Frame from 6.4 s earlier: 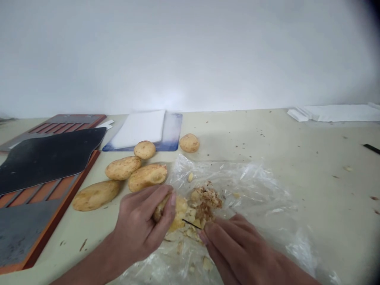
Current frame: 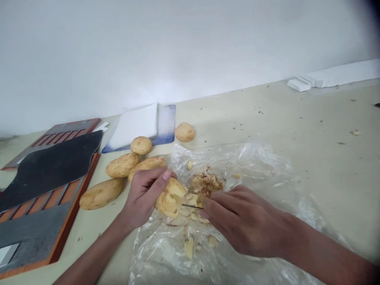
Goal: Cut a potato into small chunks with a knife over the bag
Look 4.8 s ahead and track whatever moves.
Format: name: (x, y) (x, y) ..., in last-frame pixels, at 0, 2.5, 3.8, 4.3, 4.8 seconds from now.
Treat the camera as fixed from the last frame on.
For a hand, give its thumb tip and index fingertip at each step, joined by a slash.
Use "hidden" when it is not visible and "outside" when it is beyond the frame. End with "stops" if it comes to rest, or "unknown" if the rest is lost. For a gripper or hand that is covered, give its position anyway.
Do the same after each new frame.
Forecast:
partly hollowed potato: (170, 198) (173, 198) (169, 205) (177, 208) (176, 199)
small black knife: (199, 207) (203, 203) (195, 207) (195, 212) (194, 215)
left hand: (171, 170)/(174, 185) (166, 174)/(176, 187) (157, 180)/(173, 190) (165, 181)/(180, 193) (163, 171)/(176, 188)
right hand: (210, 210)/(214, 224) (215, 215)/(214, 224) (210, 206)/(209, 227) (202, 211)/(203, 227) (209, 232)/(206, 237)

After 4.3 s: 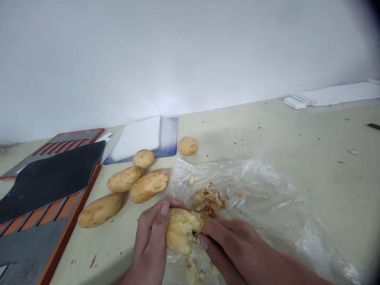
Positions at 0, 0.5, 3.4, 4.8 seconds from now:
partly hollowed potato: (180, 230) (179, 219) hidden hidden
left hand: (169, 200)/(183, 212) (166, 189)/(179, 206) unknown
right hand: (207, 234)/(207, 252) (213, 258)/(211, 265) (212, 249)/(212, 261) (214, 267)/(208, 249)

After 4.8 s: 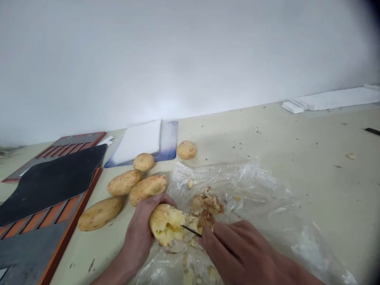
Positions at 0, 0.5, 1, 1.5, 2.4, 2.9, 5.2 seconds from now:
partly hollowed potato: hidden (169, 237) (171, 241) (175, 235) (177, 216) (170, 211) (164, 268)
small black knife: (198, 234) (194, 238) (189, 242) (190, 249) (205, 214) (206, 215) hidden

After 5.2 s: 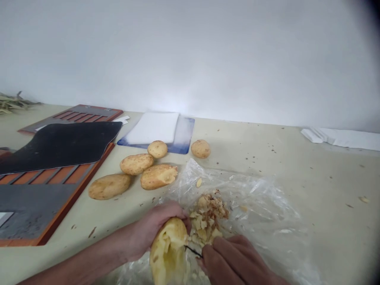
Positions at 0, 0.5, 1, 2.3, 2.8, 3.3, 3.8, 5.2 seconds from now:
partly hollowed potato: (169, 253) (173, 235) (174, 234) (227, 241) (210, 255) (210, 257) (210, 255) hidden
left hand: (188, 210)/(183, 240) (177, 203)/(179, 216) (180, 197)/(181, 214) (202, 213)/(207, 199) (210, 184)/(221, 199) (212, 193)/(225, 207) (210, 202)/(227, 206) unknown

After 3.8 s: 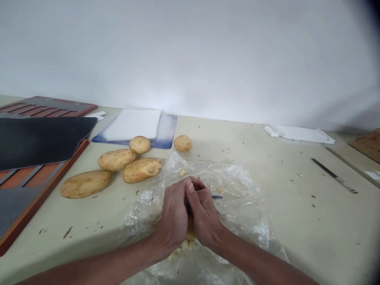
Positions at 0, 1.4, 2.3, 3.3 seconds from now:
partly hollowed potato: (191, 226) hidden (169, 198) (171, 193)
right hand: (187, 182)/(192, 213) (229, 157)/(209, 164) (215, 198)/(208, 200) (213, 190)/(213, 196)

